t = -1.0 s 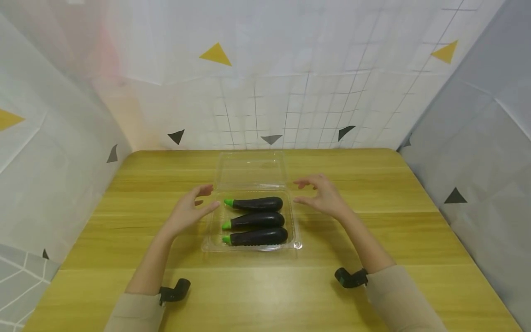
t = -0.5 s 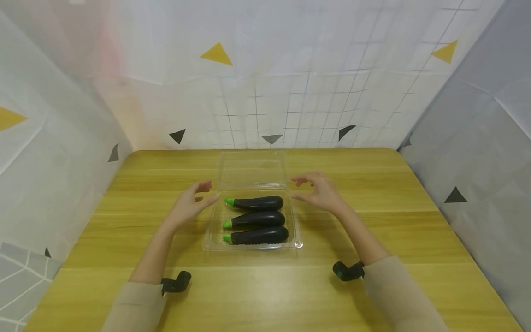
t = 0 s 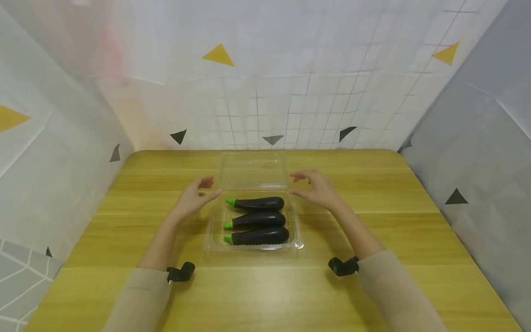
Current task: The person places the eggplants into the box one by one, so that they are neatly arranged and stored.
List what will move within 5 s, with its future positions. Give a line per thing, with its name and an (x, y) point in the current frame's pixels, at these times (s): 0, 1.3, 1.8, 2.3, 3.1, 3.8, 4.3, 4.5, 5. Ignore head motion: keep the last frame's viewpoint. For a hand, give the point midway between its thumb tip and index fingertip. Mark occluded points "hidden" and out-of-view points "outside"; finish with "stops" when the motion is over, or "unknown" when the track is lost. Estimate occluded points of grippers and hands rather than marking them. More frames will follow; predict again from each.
clear plastic clamshell box lid: (253, 170) (253, 170) (254, 169) (252, 159) stops
left hand: (222, 184) (222, 178) (223, 179) (221, 178) (220, 179) (218, 169) (217, 169) (215, 163) (215, 163)
right hand: (296, 184) (293, 181) (294, 181) (296, 177) (297, 172) stops

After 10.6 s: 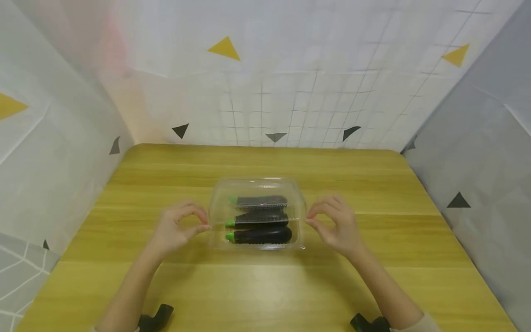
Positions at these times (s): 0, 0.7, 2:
left hand: (213, 227) (217, 243) (224, 237)
right hand: (312, 220) (309, 238) (312, 238)

